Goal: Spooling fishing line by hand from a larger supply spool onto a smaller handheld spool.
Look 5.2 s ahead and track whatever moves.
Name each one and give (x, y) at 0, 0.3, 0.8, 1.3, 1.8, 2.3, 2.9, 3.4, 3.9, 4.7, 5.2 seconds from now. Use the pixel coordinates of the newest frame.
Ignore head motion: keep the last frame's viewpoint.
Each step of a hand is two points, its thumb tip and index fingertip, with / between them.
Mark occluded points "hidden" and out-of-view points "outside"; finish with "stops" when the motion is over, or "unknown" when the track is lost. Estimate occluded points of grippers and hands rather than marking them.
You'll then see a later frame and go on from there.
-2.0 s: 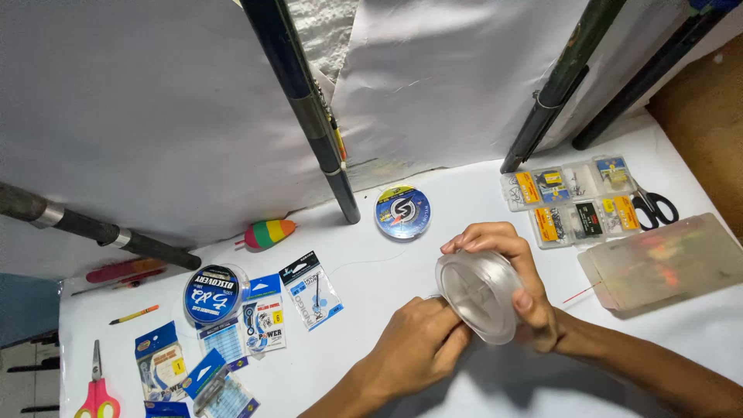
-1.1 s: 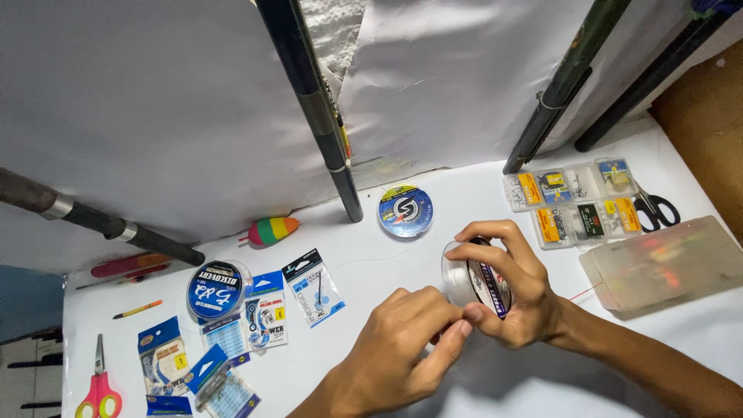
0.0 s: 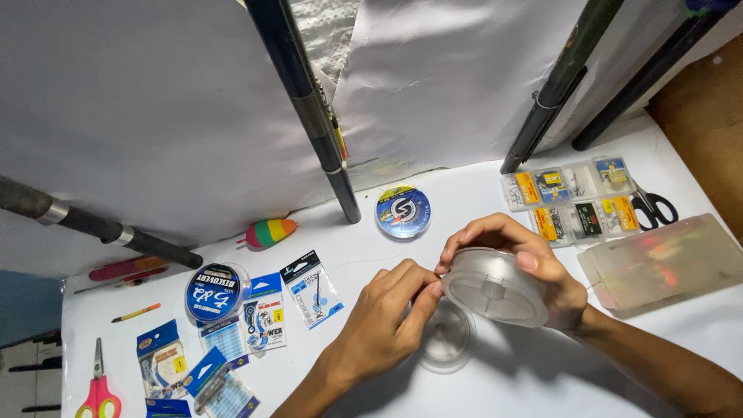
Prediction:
clear fishing line spool with dark label: (495, 287) (493, 279) (476, 284) (478, 283) (471, 280) (468, 300) (493, 303) (496, 297) (488, 297) (484, 287) (471, 285)
left hand: (436, 289)/(438, 295) (456, 306)/(450, 311) (479, 333)/(479, 335) (482, 349)/(487, 347) (470, 339)/(465, 342) (435, 306)/(435, 316) (429, 287)/(431, 293) (443, 295)/(443, 301) (460, 319)/(452, 327) (491, 355)/(485, 356) (464, 332)/(450, 343)
right hand: (521, 260)/(464, 245) (525, 249)/(467, 227) (502, 279)/(468, 237) (483, 308)/(473, 246) (462, 313)/(450, 252) (452, 316)/(431, 275) (520, 281)/(459, 265) (531, 272)/(473, 254) (527, 277)/(471, 251) (491, 308)/(477, 250) (459, 306)/(441, 251)

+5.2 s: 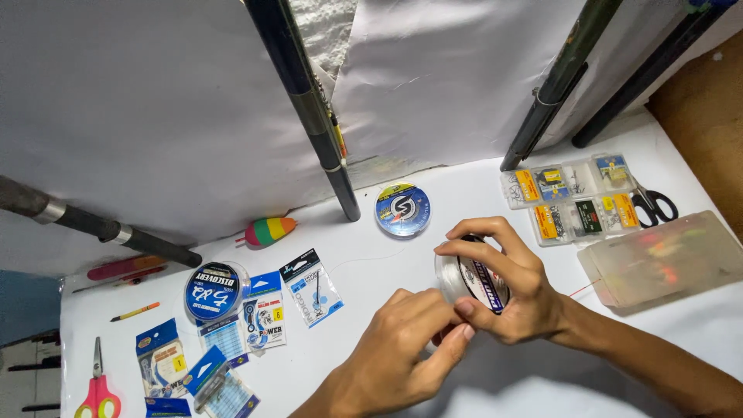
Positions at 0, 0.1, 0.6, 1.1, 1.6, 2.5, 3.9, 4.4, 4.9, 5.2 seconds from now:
clear fishing line spool with dark label: (472, 282) (470, 286) (474, 312) (493, 292) (496, 295) (475, 304) (481, 306) (486, 312) (506, 294) (503, 282)
left hand: (466, 329)/(452, 340) (459, 323)/(457, 325) (429, 292)/(430, 298) (433, 293)/(439, 291) (455, 319)/(446, 320) (486, 357)/(477, 356) (453, 319)/(444, 324) (440, 300)/(439, 308) (436, 291)/(439, 293) (451, 302)/(447, 306)
right hand: (461, 303)/(443, 249) (461, 304)/(438, 252) (472, 304)/(431, 280) (513, 260)/(455, 257) (532, 260)/(459, 257) (483, 346)/(477, 285) (460, 326)/(435, 289) (485, 309)/(437, 278) (532, 257)/(464, 263) (537, 242)/(465, 241)

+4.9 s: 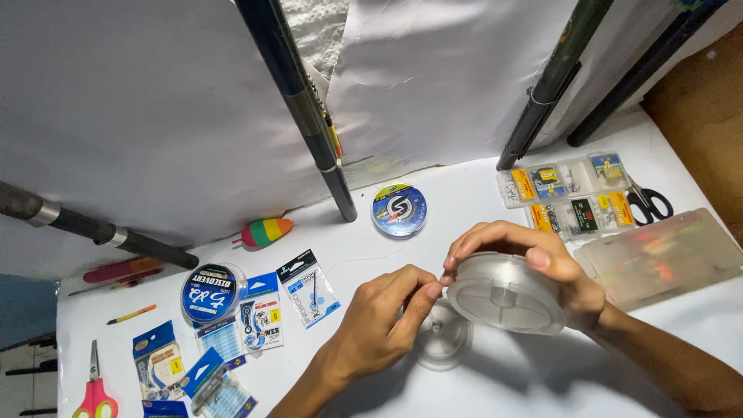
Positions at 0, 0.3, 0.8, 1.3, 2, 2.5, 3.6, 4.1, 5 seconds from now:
clear fishing line spool with dark label: (505, 294) (502, 282) (476, 293) (478, 280) (474, 289) (486, 313) (485, 288) (462, 276) (464, 281)
left hand: (435, 291)/(439, 293) (450, 303)/(446, 306) (478, 339)/(472, 344) (481, 350)/(482, 354) (447, 316)/(443, 324) (430, 293)/(428, 304) (427, 293)/(414, 303) (424, 303)/(412, 304) (412, 309)/(395, 315)
right hand: (530, 257)/(463, 263) (535, 242)/(464, 242) (501, 316)/(466, 252) (478, 341)/(486, 260) (462, 325)/(452, 256) (514, 308)/(465, 265) (498, 250)/(459, 239) (469, 236)/(437, 238) (473, 240)/(438, 242)

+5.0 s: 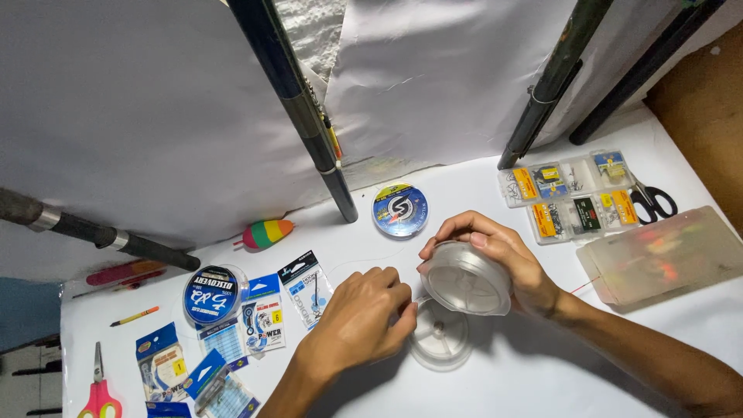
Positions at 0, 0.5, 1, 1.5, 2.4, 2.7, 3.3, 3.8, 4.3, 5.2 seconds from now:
clear fishing line spool with dark label: (466, 279) (476, 283) (471, 288) (481, 284) (473, 306) (473, 303) (490, 288) (486, 289) (469, 309) (445, 288)
left hand: (414, 307)/(396, 313) (435, 331)/(431, 331) (481, 360)/(474, 358) (490, 362)/(488, 359) (434, 301)/(433, 305) (429, 292)/(432, 294) (429, 285)/(440, 283) (434, 304)/(432, 313) (476, 355)/(461, 367) (459, 343)/(468, 344)
right hand: (474, 237)/(440, 240) (485, 230)/(441, 244) (490, 258)/(451, 246) (472, 322)/(476, 264) (464, 318)/(435, 265) (487, 302)/(440, 257) (515, 251)/(455, 249) (511, 248)/(453, 251) (499, 279)/(444, 267) (450, 290)/(426, 244)

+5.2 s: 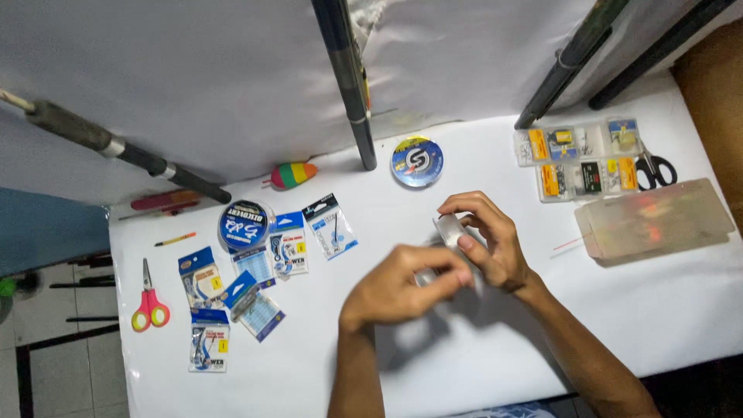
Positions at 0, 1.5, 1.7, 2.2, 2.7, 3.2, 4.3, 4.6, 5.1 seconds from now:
clear fishing line spool with dark label: (457, 242) (480, 323) (472, 325) (526, 268) (483, 291) (472, 306) (468, 319) (483, 311) (502, 300)
left hand: (467, 276)/(473, 278) (470, 369)/(471, 376) (463, 345)/(468, 349) (464, 335)/(469, 341) (477, 358)/(483, 363) (460, 348)/(466, 355) (438, 290)/(445, 303) (449, 286)/(455, 294) (463, 297)/(469, 302)
right hand: (462, 242)/(444, 209) (488, 312)/(476, 295) (465, 317)/(460, 294) (556, 241)/(519, 238) (477, 278)/(478, 254) (454, 316)/(461, 275) (459, 334)/(448, 294) (503, 304)/(469, 276) (531, 278)/(487, 262)

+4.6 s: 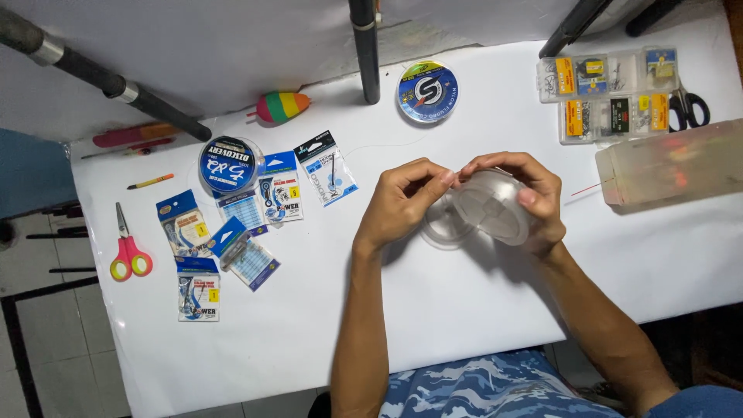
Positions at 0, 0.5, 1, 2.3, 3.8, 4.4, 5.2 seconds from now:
clear fishing line spool with dark label: (491, 207) (512, 197) (525, 187) (491, 183) (532, 152) (493, 187) (527, 159)
left hand: (454, 176)/(460, 187) (467, 193)/(473, 198) (475, 194)/(456, 211) (468, 153)/(474, 167) (507, 199)/(510, 207) (467, 147)/(472, 156) (448, 146)/(441, 163)
right hand: (520, 198)/(477, 167) (554, 171)/(500, 152) (565, 158)/(519, 147) (478, 182)/(479, 147) (527, 153)/(554, 119) (498, 184)/(486, 148) (571, 124)/(517, 115)

